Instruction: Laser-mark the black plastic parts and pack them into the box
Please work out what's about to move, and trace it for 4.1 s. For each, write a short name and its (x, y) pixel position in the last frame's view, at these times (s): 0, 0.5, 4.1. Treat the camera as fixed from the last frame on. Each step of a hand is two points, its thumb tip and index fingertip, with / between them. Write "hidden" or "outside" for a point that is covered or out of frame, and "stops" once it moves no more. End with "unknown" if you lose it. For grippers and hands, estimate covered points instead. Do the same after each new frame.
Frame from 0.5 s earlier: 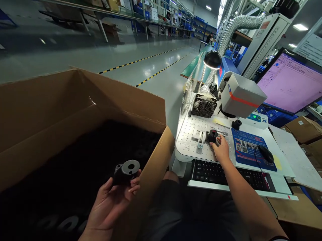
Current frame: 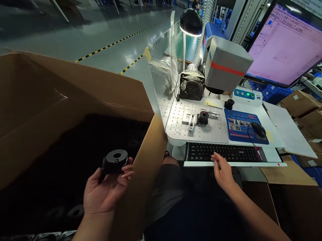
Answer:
black plastic part: (115, 162) (115, 161) (196, 173)
left hand: (108, 169)/(119, 158) (107, 171)/(119, 159) (188, 174)/(198, 172)
right hand: (216, 162)/(213, 153) (217, 154)/(215, 145) (264, 198)/(266, 185)

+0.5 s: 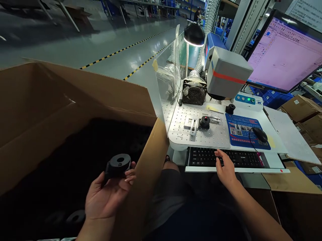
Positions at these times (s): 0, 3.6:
black plastic part: (118, 165) (198, 178)
left hand: (111, 175)/(122, 163) (190, 180)/(200, 177)
right hand: (218, 159)/(217, 150) (268, 205)/(269, 192)

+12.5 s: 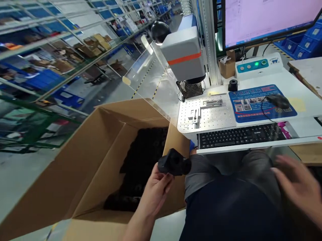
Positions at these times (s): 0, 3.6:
black plastic part: (174, 163) (203, 108)
left hand: (174, 170)/(167, 170) (149, 157)/(147, 163)

